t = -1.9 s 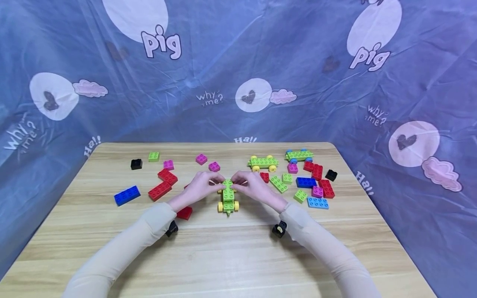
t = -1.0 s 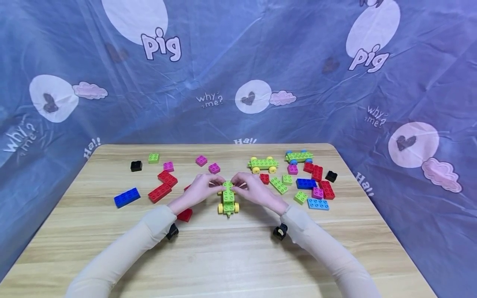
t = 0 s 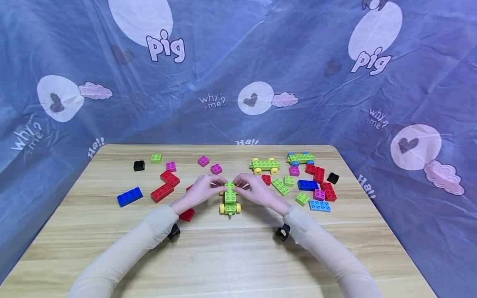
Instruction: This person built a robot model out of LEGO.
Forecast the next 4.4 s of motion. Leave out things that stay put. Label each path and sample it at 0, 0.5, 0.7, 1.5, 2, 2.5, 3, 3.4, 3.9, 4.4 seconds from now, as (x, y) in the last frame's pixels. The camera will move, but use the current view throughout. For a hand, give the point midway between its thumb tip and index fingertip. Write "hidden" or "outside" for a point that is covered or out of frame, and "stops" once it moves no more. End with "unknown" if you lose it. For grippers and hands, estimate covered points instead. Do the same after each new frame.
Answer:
small red square brick: (266, 180) (266, 180) (266, 180) (266, 180) (265, 179) (265, 179) (263, 178) (257, 177) (254, 178) (252, 179)
right hand: (237, 188) (244, 186) (249, 184) (266, 176) (268, 179) (269, 179) (265, 178) (261, 178) (257, 179) (255, 180)

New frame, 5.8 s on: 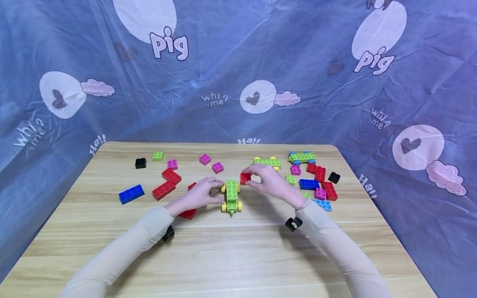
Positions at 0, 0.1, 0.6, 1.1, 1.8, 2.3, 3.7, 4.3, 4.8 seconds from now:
small red square brick: (245, 178) (245, 178) (240, 178) (236, 180) (232, 181) stops
right hand: (248, 179) (247, 180) (242, 180) (238, 181) stops

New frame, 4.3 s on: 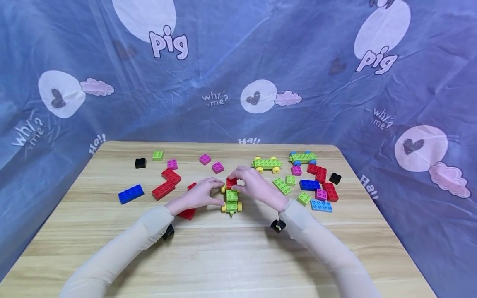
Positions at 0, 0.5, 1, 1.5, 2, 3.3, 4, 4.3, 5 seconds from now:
right hand: (234, 185) (236, 182) (236, 183) (236, 184) (236, 184) (257, 164) (269, 160) (271, 161) (265, 166)

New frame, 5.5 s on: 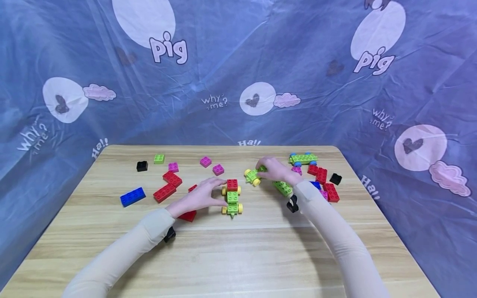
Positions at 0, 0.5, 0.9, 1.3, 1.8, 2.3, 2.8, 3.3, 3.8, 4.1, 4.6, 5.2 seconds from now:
green wheeled base topped with green bricks: (233, 199) (233, 199) (233, 199) (231, 198) (227, 197) (228, 196) (228, 196) (229, 193) (232, 189) (234, 186) (235, 181) (235, 177)
small red square brick: (233, 185) (233, 185) (233, 185) (231, 184) (227, 183) (228, 182) (228, 181) (230, 179) (233, 175) (235, 173) (236, 168) (237, 164)
flat green base with yellow wheels: (258, 173) (256, 174) (255, 175) (255, 177) (253, 184) (255, 193) (257, 197) (256, 204) (255, 209) stops
left hand: (231, 194) (234, 191) (237, 190) (235, 189) (231, 189) (230, 188) (229, 187) (231, 184) (234, 180) (236, 177) (236, 171) (237, 167)
right hand: (261, 173) (263, 170) (264, 172) (261, 172) (259, 178) (259, 186) (262, 187) (263, 195) (261, 201) stops

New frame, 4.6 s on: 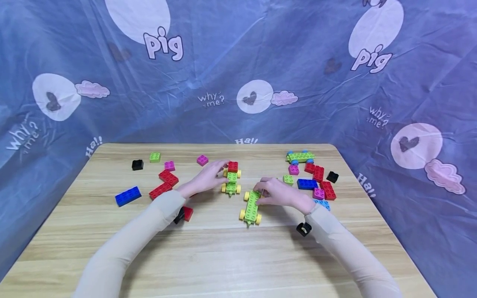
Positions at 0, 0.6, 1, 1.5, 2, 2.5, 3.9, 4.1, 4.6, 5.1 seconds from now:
flat green base with yellow wheels: (252, 208) (250, 207) (247, 207) (245, 208) (242, 209) (241, 208) (236, 207) stops
right hand: (259, 200) (256, 199) (252, 199) (249, 199) (247, 200) (245, 199) (242, 198) stops

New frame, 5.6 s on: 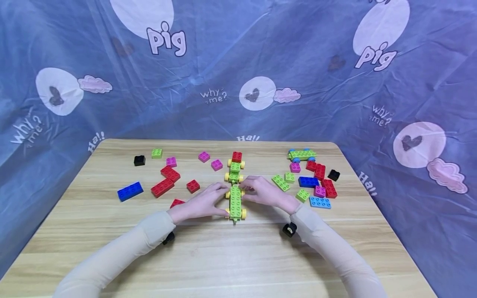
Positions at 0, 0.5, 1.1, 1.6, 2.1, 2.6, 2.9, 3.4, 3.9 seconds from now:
small pink square brick: (217, 165) (217, 165) (217, 165) (217, 165) (217, 165) (219, 165) (218, 165) (216, 167) (212, 173)

